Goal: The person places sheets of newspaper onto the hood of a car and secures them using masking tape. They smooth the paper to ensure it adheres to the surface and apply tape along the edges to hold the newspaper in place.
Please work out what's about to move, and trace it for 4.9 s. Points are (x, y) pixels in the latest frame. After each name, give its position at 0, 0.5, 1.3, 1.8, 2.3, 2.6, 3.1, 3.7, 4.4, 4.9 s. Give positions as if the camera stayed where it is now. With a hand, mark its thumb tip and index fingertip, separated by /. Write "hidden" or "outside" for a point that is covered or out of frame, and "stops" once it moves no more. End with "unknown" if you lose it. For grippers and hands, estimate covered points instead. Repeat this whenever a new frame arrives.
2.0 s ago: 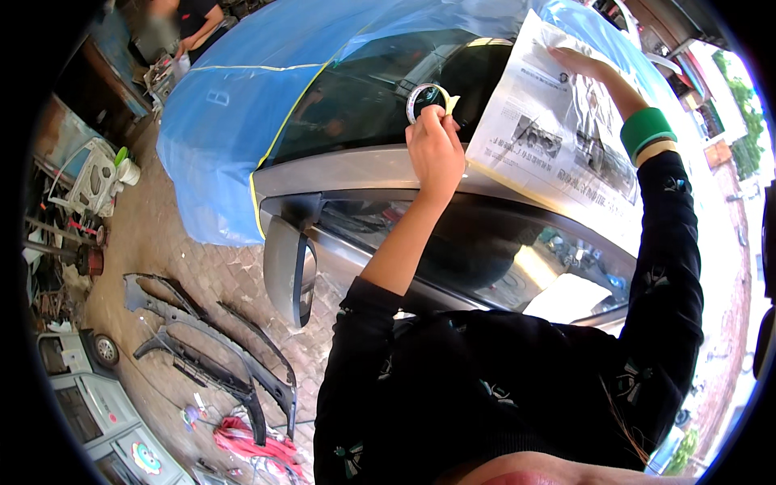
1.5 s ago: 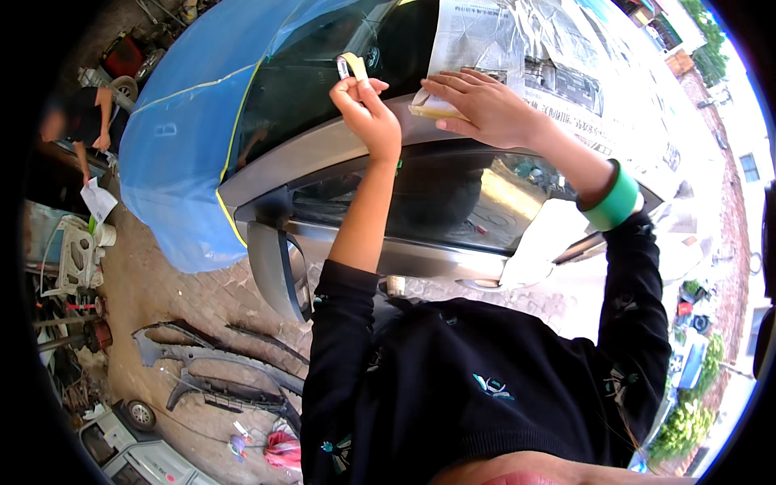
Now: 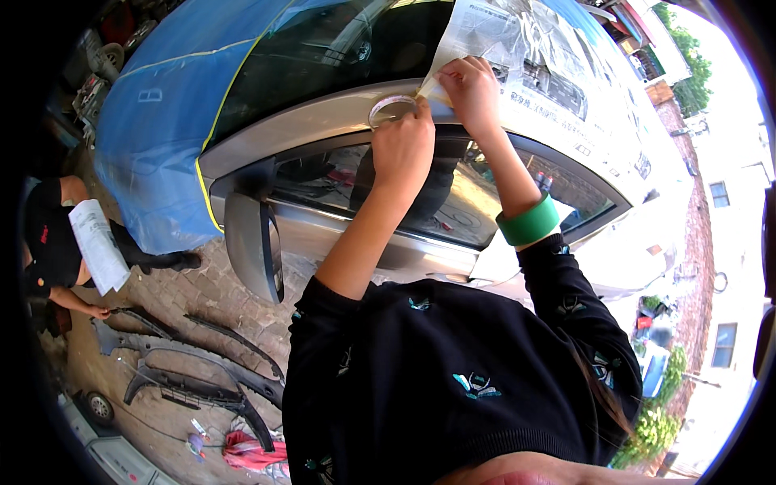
roll of yellow masking tape: (393, 114) (397, 114) (169, 234) (213, 232) (281, 229) (333, 228) (343, 221) (306, 215) (206, 241) (165, 195)
large newspaper sheet: (99, 246) (99, 246) (99, 246) (234, 86) (249, 180) (272, 207) (327, 193) (314, 164) (342, 92) (357, 121)
left hand: (418, 124)/(418, 103) (422, 126)/(419, 104) (170, 211)/(152, 236) (203, 172)/(208, 165) (314, 199)/(305, 184) (371, 231)/(352, 206) (374, 219)/(365, 193) (325, 199)/(323, 190) (274, 213)/(283, 199) (195, 142)/(162, 146)
right hand: (440, 77)/(447, 73) (426, 92)/(439, 81) (425, 98)/(437, 87) (428, 103)/(436, 92) (350, 200)/(343, 160) (360, 223)/(351, 173) (369, 209)/(366, 176) (394, 132)/(405, 125) (435, 54)/(440, 55) (502, 27)/(498, 30)

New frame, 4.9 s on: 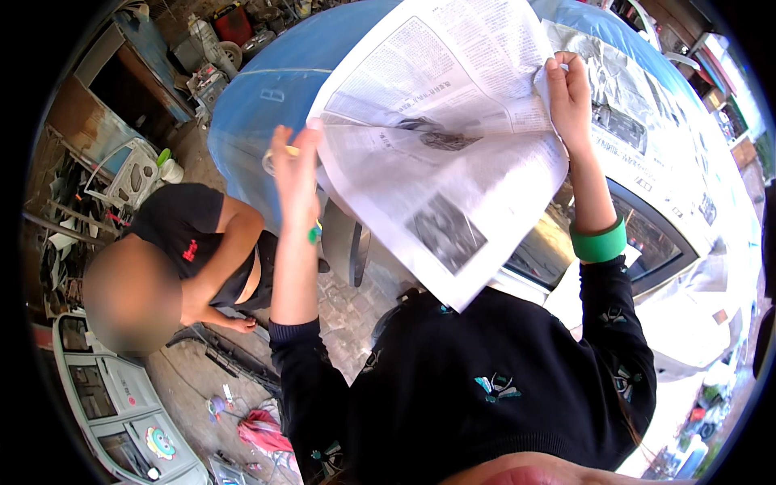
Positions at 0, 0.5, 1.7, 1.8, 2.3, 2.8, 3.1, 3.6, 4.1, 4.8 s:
roll of yellow masking tape: (283, 159) (398, 154) outside outside outside (412, 104) (414, 105) (408, 102) (345, 97) (348, 127)
large newspaper sheet: (439, 136) (482, 103) (445, 72) (428, 76) (430, 68) (440, 73) (444, 76) (446, 75) (442, 54) (419, 82)
left hand: (316, 125)/(286, 127) (428, 150)/(411, 137) outside outside (410, 5)/outside (441, 133)/(435, 108) (440, 133)/(435, 108) (436, 141)/(429, 107) (366, 110)/(370, 97) (361, 136)/(365, 126)
right hand: (550, 62)/(548, 66) (638, 40)/(637, 40) (629, 21)/(635, 24) (605, 16)/(613, 20) (586, 44)/(593, 46) (580, 51)/(596, 52) (574, 50)/(605, 43) (572, 50)/(570, 46) (555, 20)/(553, 18) (542, 65)/(543, 52)

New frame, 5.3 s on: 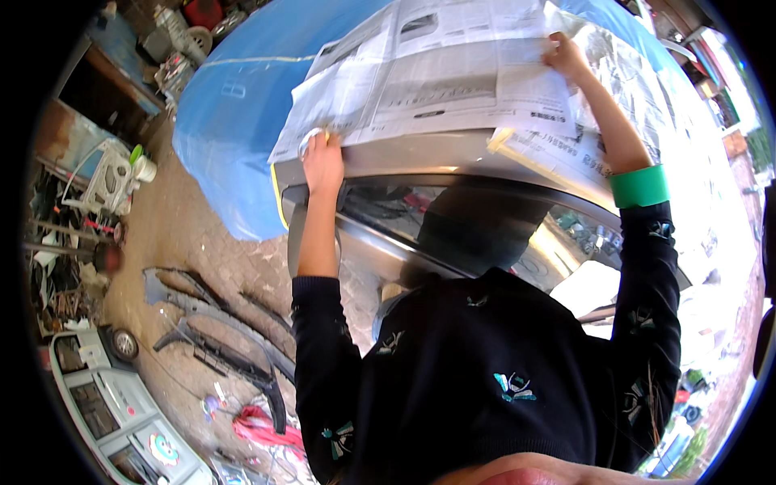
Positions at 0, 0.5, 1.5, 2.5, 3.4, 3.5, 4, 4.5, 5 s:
roll of yellow masking tape: (315, 143) (312, 142) (362, 112) stops
large newspaper sheet: (394, 75) (397, 74) (403, 65) (394, 73) (410, 65) (410, 67) (408, 64) (404, 70) (400, 73)
left hand: (331, 149)/(333, 136) (333, 136)/(315, 150) (404, 99)/(378, 106) (414, 100)/(384, 107) (413, 101)/(384, 105) (412, 101)/(383, 106) (414, 100)/(385, 104) (408, 103)/(379, 105) (409, 105)/(383, 111)
right hand: (543, 57)/(550, 38) (537, 60)/(542, 40) (540, 64)/(546, 48) (553, 71)/(553, 47) (532, 32)/(534, 27) (531, 34)/(534, 29) (540, 34)/(540, 33) (529, 11)/outside (541, 47)/(548, 37)

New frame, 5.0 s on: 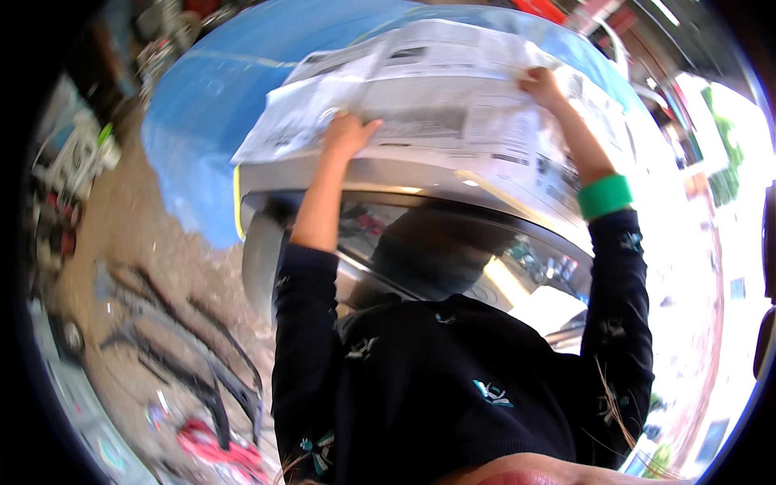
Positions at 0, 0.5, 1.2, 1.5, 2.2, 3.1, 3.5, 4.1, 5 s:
left hand: (381, 125)/(353, 129) (373, 124)/(347, 127) (364, 127)/(339, 123) (361, 128)/(338, 122) (390, 132)/(365, 134) (386, 132)/(362, 133) (389, 129)/(363, 132) (384, 129)/(362, 134) (366, 126)/(348, 122)
right hand: (516, 82)/(524, 73) (512, 85)/(521, 75) (509, 97)/(516, 84) (509, 101)/(512, 83) (513, 102)/(517, 88) (509, 105)/(516, 89) (512, 101)/(518, 84) (512, 100)/(521, 74) (485, 203)/(471, 161)

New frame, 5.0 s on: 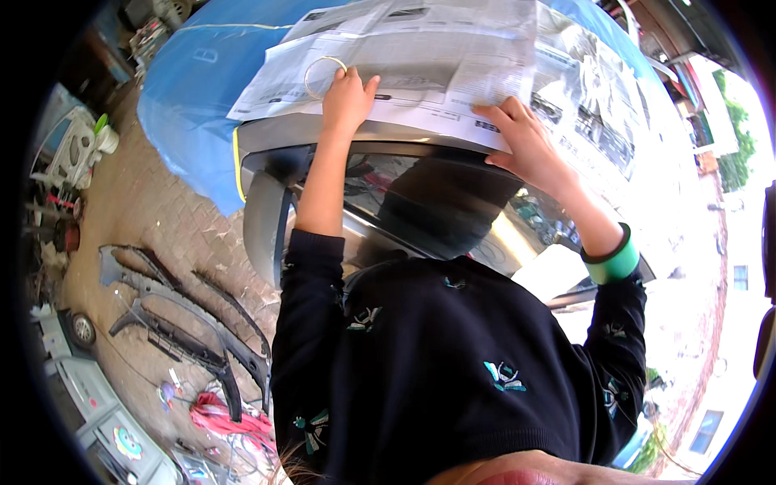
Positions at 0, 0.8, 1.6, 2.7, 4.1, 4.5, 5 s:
roll of yellow masking tape: (326, 79) (263, 110) (258, 121) (328, 85) (471, 134) (478, 141) (478, 139)
left hand: (370, 79)/(351, 76) (285, 117)/(286, 119) (282, 123)/(281, 117) (366, 94)/(357, 78) (464, 172)/(476, 166) stops
right hand: (497, 156)/(482, 111) (500, 155)/(483, 111) (498, 159)/(482, 115) (503, 146)/(499, 133) (514, 160)/(524, 164) (515, 158)/(529, 162) (511, 183)/(520, 157)

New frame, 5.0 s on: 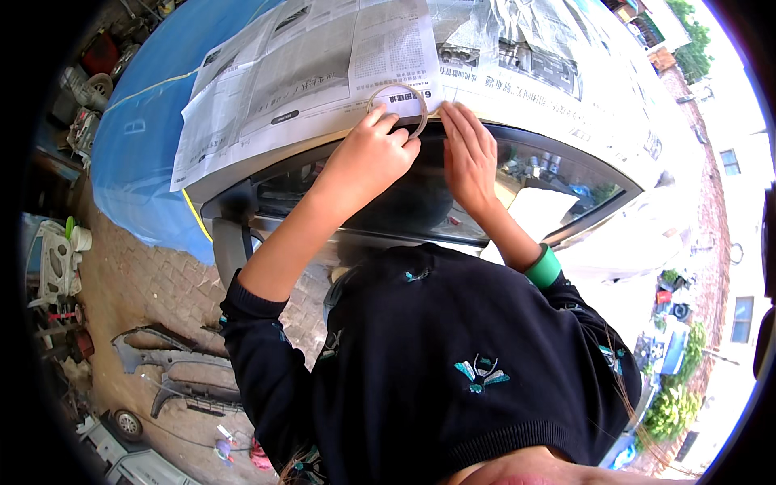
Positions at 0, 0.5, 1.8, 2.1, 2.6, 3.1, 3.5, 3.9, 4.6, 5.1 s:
roll of yellow masking tape: (398, 112) (277, 165) (217, 161) (219, 159) (170, 216) (156, 206) (167, 195) (172, 193) (169, 199) (166, 242)
left hand: (397, 151)/(407, 139) (295, 188)/(288, 171) (244, 160)/(231, 168) (245, 158)/(234, 165) (185, 210)/(180, 216) (168, 194)/(168, 198) (183, 186)/(180, 191) (188, 184)/(185, 191) (185, 188)/(184, 195) (173, 232)/(174, 238)
right hand: (450, 142)/(448, 113) (431, 149)/(442, 109) (407, 151)/(428, 113) (317, 182)/(308, 141) (264, 198)/(245, 160) (266, 196)/(248, 157) (259, 199)/(240, 162) (233, 201)/(215, 170) (204, 207)/(193, 182) (206, 203)/(195, 180)

